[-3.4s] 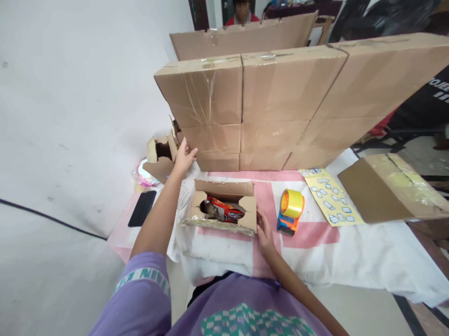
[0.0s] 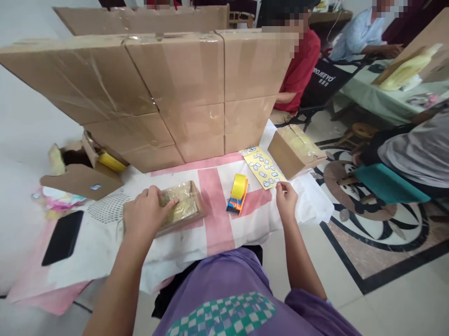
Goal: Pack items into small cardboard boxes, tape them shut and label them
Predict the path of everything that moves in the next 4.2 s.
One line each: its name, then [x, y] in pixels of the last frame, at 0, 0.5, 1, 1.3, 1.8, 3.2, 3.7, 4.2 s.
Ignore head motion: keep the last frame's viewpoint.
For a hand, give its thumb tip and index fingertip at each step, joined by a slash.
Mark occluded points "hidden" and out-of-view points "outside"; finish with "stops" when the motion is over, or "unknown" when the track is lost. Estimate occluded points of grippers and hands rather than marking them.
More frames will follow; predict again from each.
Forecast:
small cardboard box with worn tape and printed flap: [170, 207] [166, 209] [166, 210] [167, 208] [164, 214] hidden [305, 161] [291, 154]
small brown cardboard box with notched flaps: [79, 175] [79, 175] [79, 175] [79, 175] [79, 175] [79, 175] [79, 175] [70, 170]
left hand: [175, 199]/[162, 198] [174, 224]/[175, 209] [173, 224]/[177, 207] [173, 222]/[177, 206] [164, 232]/[172, 215] [154, 235]/[154, 214] [98, 182]/[70, 165] [65, 182]/[68, 186]
right hand: [277, 183]/[275, 182] [262, 177]/[262, 175] [268, 164]/[266, 163] [271, 160]/[268, 161] [205, 208]/[202, 211] unknown

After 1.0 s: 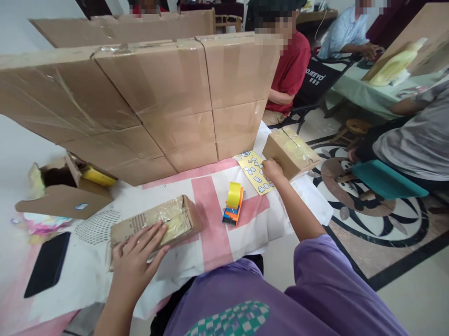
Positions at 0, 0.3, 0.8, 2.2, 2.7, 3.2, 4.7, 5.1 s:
small cardboard box with worn tape and printed flap: [156, 229] [157, 227] [154, 234] hidden [301, 164] [291, 160] stops
small brown cardboard box with notched flaps: [62, 191] [62, 191] [62, 191] [62, 191] [62, 191] [41, 193] [132, 220] [130, 219]
pastel soft pack of wipes: [44, 222] [44, 222] [44, 222] [44, 222] hidden hidden outside [141, 218]
left hand: [164, 243]/[167, 224] [164, 241]/[168, 223] [155, 252]/[162, 234] [142, 259]/[139, 238] [80, 203]/[48, 187] [44, 206]/[48, 210] outside [134, 222]/[156, 206]
right hand: [263, 168]/[261, 167] [266, 165]/[263, 165] [199, 222]/[196, 225] unknown

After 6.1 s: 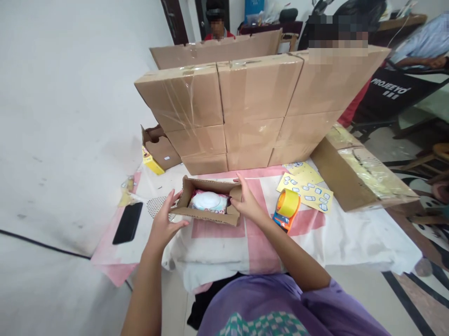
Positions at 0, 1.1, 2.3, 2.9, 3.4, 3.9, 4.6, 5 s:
small brown cardboard box with notched flaps: [209, 202] [222, 197] [237, 198] [237, 198] [237, 198] [231, 193] stops
left hand: [187, 220]/[171, 190] [221, 210]/[221, 200] [228, 202]/[217, 193] [219, 185]/[207, 187] [220, 192]/[213, 188] [224, 185]/[212, 183] [225, 191]/[216, 186] [228, 211]/[225, 200]
right hand: [230, 195]/[232, 178] [283, 209]/[281, 206] [283, 203]/[277, 203] [285, 207]/[280, 211] [269, 202]/[264, 200] [233, 198]/[224, 192] stops

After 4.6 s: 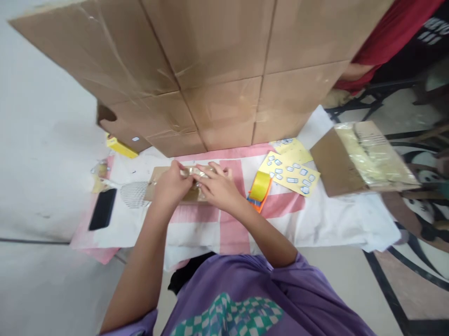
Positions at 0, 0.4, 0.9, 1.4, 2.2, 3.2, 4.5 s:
small brown cardboard box with notched flaps: [188, 184] [190, 186] [196, 189] [196, 186] [202, 180] [188, 184] [180, 187]
left hand: [190, 177]/[181, 171] [192, 200]/[190, 188] [192, 203]/[192, 185] [193, 205]/[191, 186] [192, 205]/[191, 186] [193, 204]/[190, 187] [192, 205]/[189, 192]
right hand: [198, 184]/[189, 175] [196, 184]/[191, 176] [309, 183]/[303, 179] [310, 191]/[302, 184] [303, 185]/[297, 183] [277, 169]/[273, 171] [218, 193]/[218, 191]

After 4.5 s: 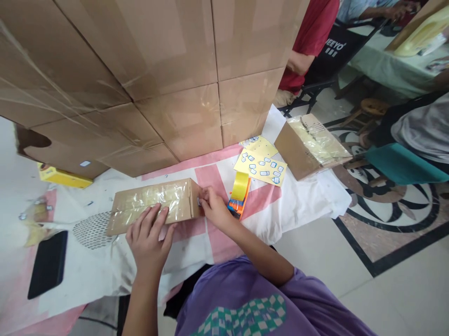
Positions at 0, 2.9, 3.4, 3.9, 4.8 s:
small brown cardboard box with notched flaps: [154, 205] [313, 146] stops
taller brown cardboard box: [60, 154] [31, 288] [90, 222] [85, 218] [121, 277]
yellow product carton: [65, 176] [65, 176] [48, 167] [79, 181] [150, 215]
right hand: [201, 202]/[200, 199] [151, 253]/[139, 192] [173, 233]/[166, 206] [175, 233]/[177, 204] [171, 242]/[178, 214]

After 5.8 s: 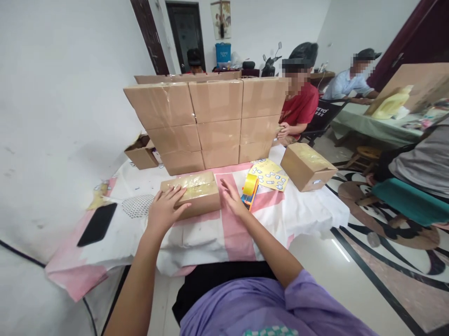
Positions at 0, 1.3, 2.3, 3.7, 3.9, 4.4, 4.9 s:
orange and blue tape dispenser with yellow tape: [249, 190] [246, 191] [234, 197] stops
left hand: [188, 203]/[186, 189] [238, 213]/[238, 220] [182, 185]/[178, 181] [193, 200]/[193, 189] [193, 199]/[194, 187] [194, 200]/[195, 186] [178, 206]/[180, 189]
right hand: [225, 192]/[223, 181] [255, 184]/[249, 196] [231, 186]/[232, 188] [199, 175]/[201, 165] [244, 163]/[243, 163] [261, 179]/[260, 181] [222, 188]/[222, 190]

